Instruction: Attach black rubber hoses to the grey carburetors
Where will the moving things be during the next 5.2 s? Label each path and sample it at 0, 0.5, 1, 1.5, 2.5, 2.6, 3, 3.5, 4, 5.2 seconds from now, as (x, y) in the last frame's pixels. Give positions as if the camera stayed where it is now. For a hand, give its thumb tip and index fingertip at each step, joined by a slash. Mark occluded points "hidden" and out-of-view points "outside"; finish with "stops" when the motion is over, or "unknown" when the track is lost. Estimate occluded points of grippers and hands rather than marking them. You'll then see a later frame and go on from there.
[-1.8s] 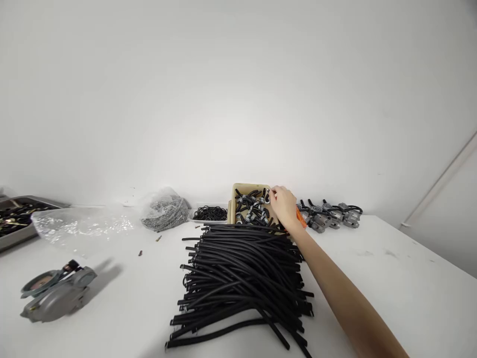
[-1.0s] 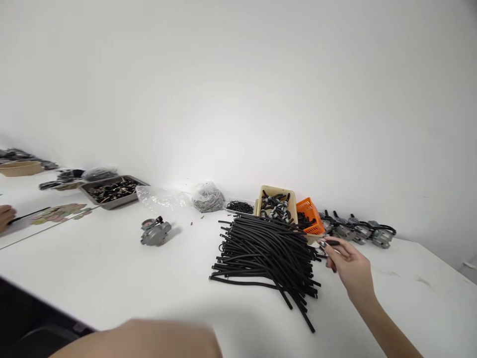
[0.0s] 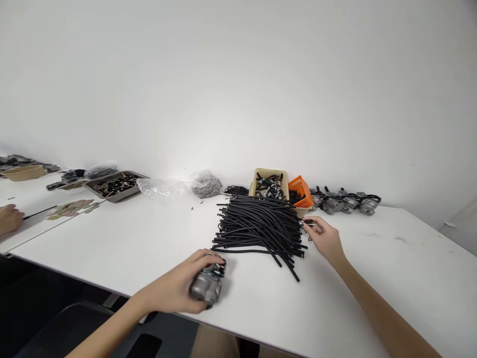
grey carburetor: (209, 284) (244, 296) (251, 279) (279, 252) (270, 252) stops
metal cap with short curved black hose: (308, 223) (307, 224) (307, 222) (299, 229) (290, 234) stops
left hand: (199, 303)/(222, 264) (231, 294)/(253, 279) (260, 300)/(254, 273) (285, 255)/(279, 244) (278, 250)/(274, 249) stops
right hand: (304, 224)/(304, 222) (302, 225)/(302, 224) (301, 222)/(304, 223) (297, 226)/(299, 228) (286, 233)/(283, 232) stops

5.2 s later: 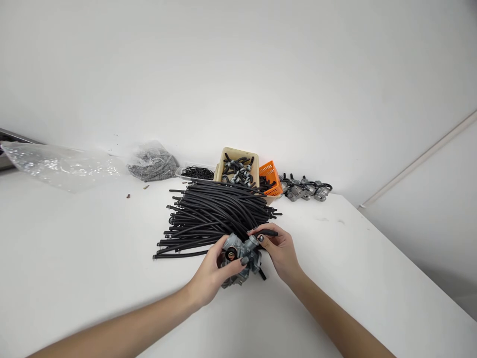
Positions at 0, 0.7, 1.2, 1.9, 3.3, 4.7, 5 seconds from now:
right hand: (257, 233)/(255, 232) (256, 235)/(257, 234) (255, 241)/(254, 232) (256, 241)/(253, 233) (255, 242)/(253, 235) (257, 236)/(254, 235) (252, 241)/(244, 225)

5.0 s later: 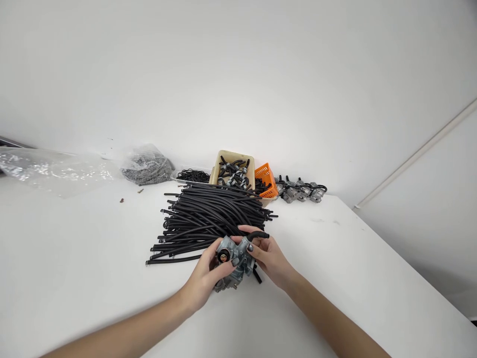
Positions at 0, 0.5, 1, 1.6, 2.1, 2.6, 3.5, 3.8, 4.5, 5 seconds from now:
metal cap with short curved black hose: (255, 236) (248, 229) (253, 233) (254, 235) (252, 237) (249, 231) (252, 236) stops
left hand: (235, 258)/(234, 248) (232, 257)/(232, 246) (235, 261)/(236, 243) (232, 260)/(235, 245) (234, 262)/(236, 245) (233, 258)/(235, 242) (234, 261)/(233, 251) (234, 264)/(232, 251) (236, 262)/(232, 255) (231, 270)/(230, 239)
right hand: (247, 244)/(239, 228) (249, 242)/(246, 235) (248, 245)/(245, 241) (249, 244)/(250, 237) (249, 244)/(247, 241) (250, 244)/(252, 240) (246, 249)/(243, 242) (247, 250)/(246, 243) (250, 248)/(240, 244) (246, 249)/(243, 236)

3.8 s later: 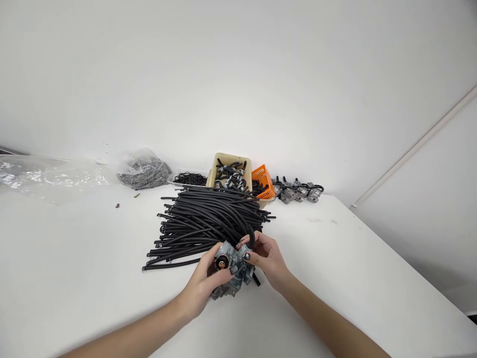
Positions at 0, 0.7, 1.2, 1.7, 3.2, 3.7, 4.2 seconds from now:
grey carburetor: (230, 268) (231, 269) (224, 262) (223, 259) (209, 262) (208, 272) (211, 284)
metal cap with short curved black hose: (250, 240) (251, 241) (249, 241) (250, 241) (225, 223) (228, 232) (236, 244)
left hand: (232, 268)/(230, 255) (233, 266)/(230, 259) (228, 274)/(227, 242) (225, 272)/(225, 242) (199, 229)/(231, 246) (200, 231)/(231, 254) (203, 239)/(237, 270)
right hand: (244, 253)/(243, 246) (247, 251)/(237, 247) (243, 252)/(240, 239) (258, 238)/(253, 230) (230, 217)/(225, 211) (228, 226)/(225, 228) (238, 235)/(223, 220)

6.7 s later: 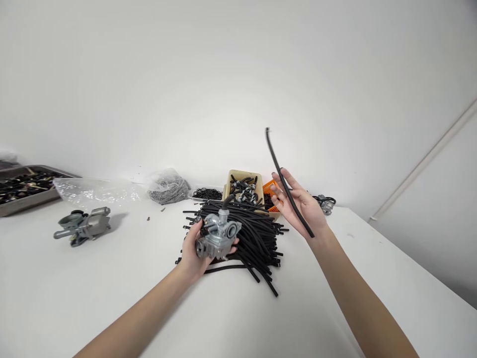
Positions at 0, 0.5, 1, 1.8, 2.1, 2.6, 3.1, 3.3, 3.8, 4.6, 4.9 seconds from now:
grey carburetor: (217, 237) (196, 218) (197, 218) (204, 223) (205, 224) (206, 226) (214, 233) (212, 233) (211, 235) (217, 237) (223, 248)
metal cap with short curved black hose: (226, 204) (196, 185) (196, 185) (205, 189) (205, 191) (205, 193) (220, 197) (220, 195) (218, 196) (222, 198) (235, 212)
long black rubber hose: (284, 184) (271, 202) (265, 208) (290, 255) (269, 238) (280, 258) (241, 216) (242, 215) (241, 216) (227, 207) (219, 221)
left hand: (206, 219)/(225, 223) (181, 207)/(202, 206) (180, 207)/(202, 207) (187, 212)/(212, 213) (189, 211)/(206, 206) (191, 216)/(207, 212) (199, 214)/(212, 206) (198, 213)/(211, 204) (196, 215)/(208, 205) (205, 220)/(221, 220) (216, 225)/(234, 235)
right hand: (287, 189)/(282, 171) (276, 193)/(277, 199) (265, 199)/(270, 206) (229, 232)/(233, 232) (228, 235)/(234, 236) (225, 240)/(232, 239) (229, 231)/(240, 215) (232, 229)/(249, 209) (238, 225)/(242, 214) (235, 231)/(233, 202) (233, 246)/(234, 203)

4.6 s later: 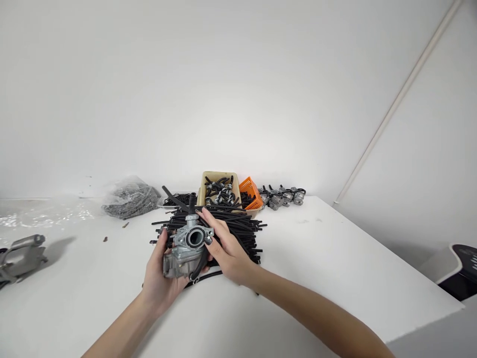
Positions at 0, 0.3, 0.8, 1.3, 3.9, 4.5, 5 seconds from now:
grey carburetor: (187, 249) (195, 259) (195, 260) (177, 235) (323, 214) (313, 196) (309, 195)
metal cap with short curved black hose: (192, 204) (208, 217) (209, 216) (177, 202) (311, 200) (303, 188) (298, 188)
long black rubber hose: (195, 214) (188, 230) (175, 241) (201, 251) (327, 213) (319, 192) (312, 191)
left hand: (173, 232)/(194, 228) (186, 235)/(208, 242) (183, 236)/(205, 249) (179, 229)/(165, 215) unknown
right hand: (206, 239)/(203, 208) (203, 256)/(204, 208) (206, 251)/(198, 212) (201, 242)/(200, 243) (324, 219)/(328, 209) (317, 196)/(320, 192) (311, 196)/(314, 189)

